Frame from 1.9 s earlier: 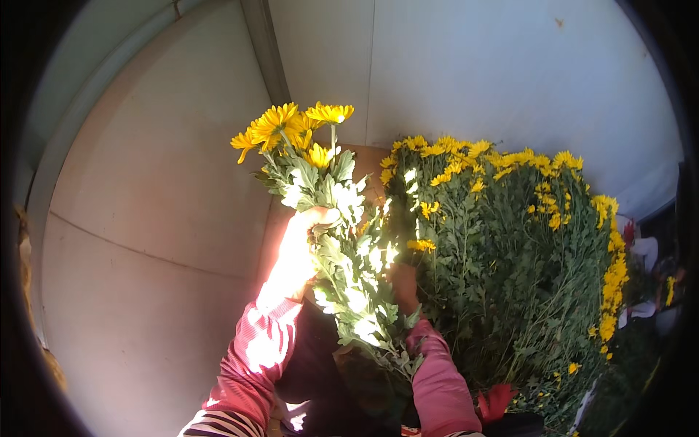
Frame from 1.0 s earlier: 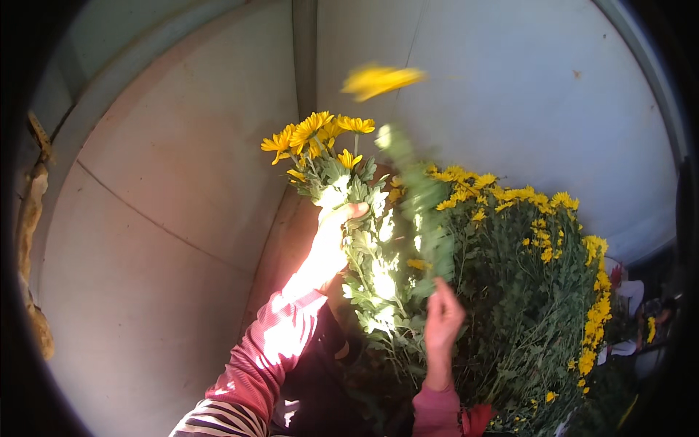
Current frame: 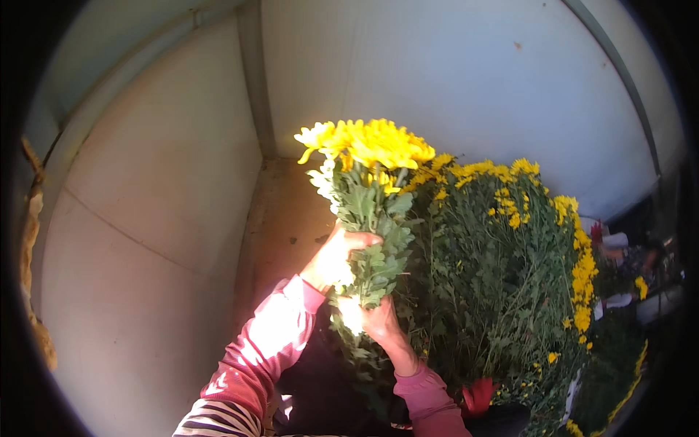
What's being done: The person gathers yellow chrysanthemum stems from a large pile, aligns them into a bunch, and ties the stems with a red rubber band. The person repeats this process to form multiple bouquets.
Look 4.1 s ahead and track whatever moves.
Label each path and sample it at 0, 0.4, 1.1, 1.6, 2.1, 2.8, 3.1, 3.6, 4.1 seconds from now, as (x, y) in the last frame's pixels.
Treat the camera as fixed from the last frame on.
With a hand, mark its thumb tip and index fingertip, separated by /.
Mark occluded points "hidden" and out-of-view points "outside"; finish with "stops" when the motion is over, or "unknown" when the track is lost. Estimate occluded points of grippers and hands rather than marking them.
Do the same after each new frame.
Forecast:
bunch of yellow chrysanthemums: (366, 224) (319, 227) (325, 226) (368, 247) (541, 284) (475, 386) (433, 386) (445, 389) (428, 385)
yellow chrysanthemum stem: hidden hidden (451, 230) (385, 234) (584, 272) hidden hidden hidden hidden
left hand: (368, 230)/(383, 228) (324, 221)/(327, 213) (315, 227)/(341, 217) (355, 255)/(409, 217) (525, 327)/(556, 280) (422, 404)/(451, 374) (410, 401)/(440, 381) (416, 393)/(441, 366) (409, 401)/(450, 365)
right hand: (347, 301)/(351, 289) (370, 279)/(374, 263) (444, 269)/(442, 267) (408, 324)/(411, 312) (485, 334)/(499, 318) (474, 419)/(494, 400) (416, 399)/(441, 381) (457, 404)/(469, 383) (485, 431)/(512, 422)

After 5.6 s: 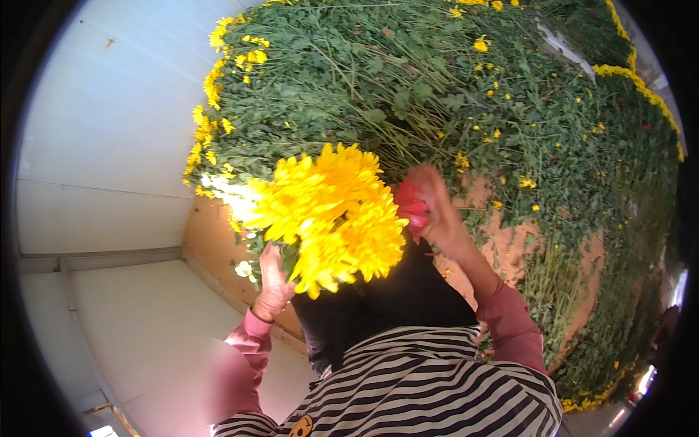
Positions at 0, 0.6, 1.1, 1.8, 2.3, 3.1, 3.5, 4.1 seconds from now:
bunch of yellow chrysanthemums: (300, 224) (315, 241) (319, 231) (241, 208) (248, 215) (247, 213) (243, 216) (191, 219)
red tie strip: hidden hidden hidden hidden hidden (417, 155) (399, 120) (237, 220)
left hand: (302, 263)/(294, 234) (322, 284)/(307, 259) (313, 254)/(299, 238) (263, 238)/(261, 223) (268, 242)/(264, 226) (265, 242)/(261, 226) (262, 244)/(258, 227) (203, 244)/(222, 241)
right hand: (415, 233)/(425, 165) (323, 267)/(329, 216) (324, 237)/(322, 210) (396, 190)/(410, 190) (403, 174)/(416, 169) (412, 148)/(411, 147) (374, 98)/(375, 113) (227, 208)/(239, 213)

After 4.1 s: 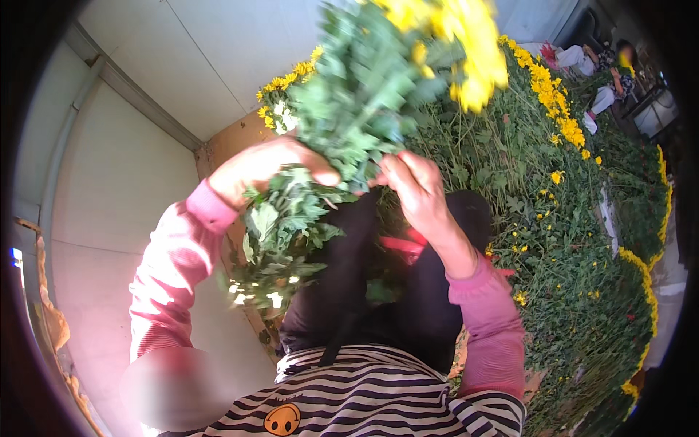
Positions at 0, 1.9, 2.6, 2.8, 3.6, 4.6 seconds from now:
bunch of yellow chrysanthemums: (333, 137) (366, 235) (361, 235) (362, 238) (370, 241) (362, 243)
red tie strip: (377, 175) (361, 205) (372, 218) (369, 232) (373, 224) (376, 236)
left hand: (331, 167)/(339, 178) (364, 198)/(372, 206) (372, 211)/(357, 208) (349, 219)/(333, 219) (383, 236)/(387, 236) (376, 227)/(379, 218)
right hand: (385, 160)/(377, 170) (369, 227)/(377, 219) (383, 209)/(381, 213) (399, 247)/(405, 246) (384, 230)/(392, 223) (391, 232)/(392, 226)

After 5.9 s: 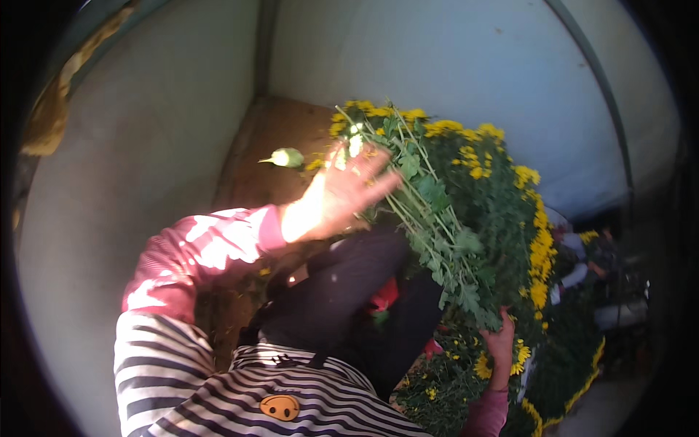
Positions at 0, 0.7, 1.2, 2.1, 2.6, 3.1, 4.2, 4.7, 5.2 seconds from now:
bunch of yellow chrysanthemums: (448, 251) (516, 277) (505, 320) (489, 404) (487, 394) (488, 384) (496, 361) outside outside
red tie strip: hidden (522, 264) (507, 296) (486, 379) hidden hidden (500, 326) (485, 431) outside
left hand: (359, 220)/(395, 168) (488, 257)/(516, 247) (509, 289)/(543, 291) (510, 409)/(519, 411) (504, 399)/(509, 400) (503, 389)/(511, 385) (504, 397)/(529, 386) outside (502, 340)/(514, 342)
right hand: (479, 326)/(492, 309) (501, 302)/(514, 287) (491, 321)/(497, 304) (484, 389)/(487, 389) (479, 383)/(484, 379) (474, 370)/(478, 364) (467, 356)/(474, 356) outside/(476, 427) outside

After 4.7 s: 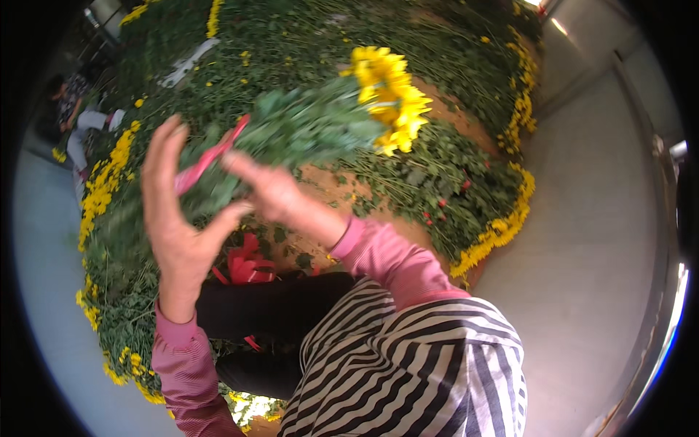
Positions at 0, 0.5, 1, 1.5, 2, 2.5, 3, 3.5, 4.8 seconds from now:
bunch of yellow chrysanthemums: (278, 137) (458, 141) (430, 150) hidden hidden hidden hidden hidden hidden
red tie strip: (216, 153) (458, 115) hidden hidden hidden hidden hidden hidden hidden
bunch of yellow chrysanthemums: hidden hidden hidden hidden hidden hidden (250, 391) (255, 389) outside
left hand: (229, 197)/(176, 128) (158, 218)/(146, 200) (167, 271)/(158, 258) (216, 383)/(208, 383) (301, 376)/(293, 374) (288, 376)/(278, 374) (274, 376)/(271, 374) (260, 387)/(260, 384) outside
right hand: (232, 161)/(229, 154) (481, 130)/(469, 128) (442, 158)/(436, 162) (204, 263)/(204, 267) (285, 341)/(281, 336) (285, 343)/(262, 350) (264, 331)/(252, 332) (253, 382)/(251, 378) (277, 370)/(273, 369)

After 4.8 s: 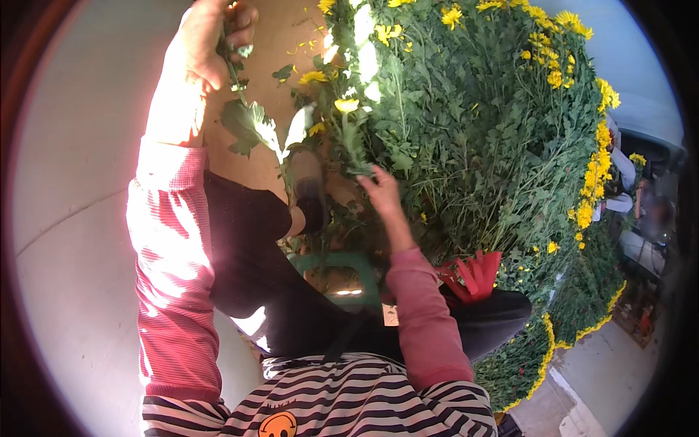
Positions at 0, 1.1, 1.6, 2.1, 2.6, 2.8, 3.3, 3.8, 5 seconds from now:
bunch of yellow chrysanthemums: (240, 87) (491, 92) (470, 89) (432, 54) (211, 45) (237, 33) (290, 35) (476, 99) (491, 119)
yellow chrysanthemum stem: (358, 164) (550, 148) (508, 113) hidden hidden hidden hidden hidden hidden
yellow chrysanthemum stem: hidden hidden hidden hidden hidden (366, 145) (422, 101) (498, 125) (533, 153)
left hand: outside (495, 95)/(508, 81) (494, 108)/(484, 83) (443, 28)/(435, 37) outside outside outside/(322, 5) (509, 108)/(490, 90) (501, 125)/(497, 96)
right hand: (357, 177)/(360, 167) (539, 173)/(535, 159) (503, 131)/(506, 115) (471, 111)/(473, 96) (350, 160)/(371, 136) (347, 182)/(359, 160) (428, 149)/(423, 145) (450, 163)/(447, 152) (497, 142)/(527, 130)

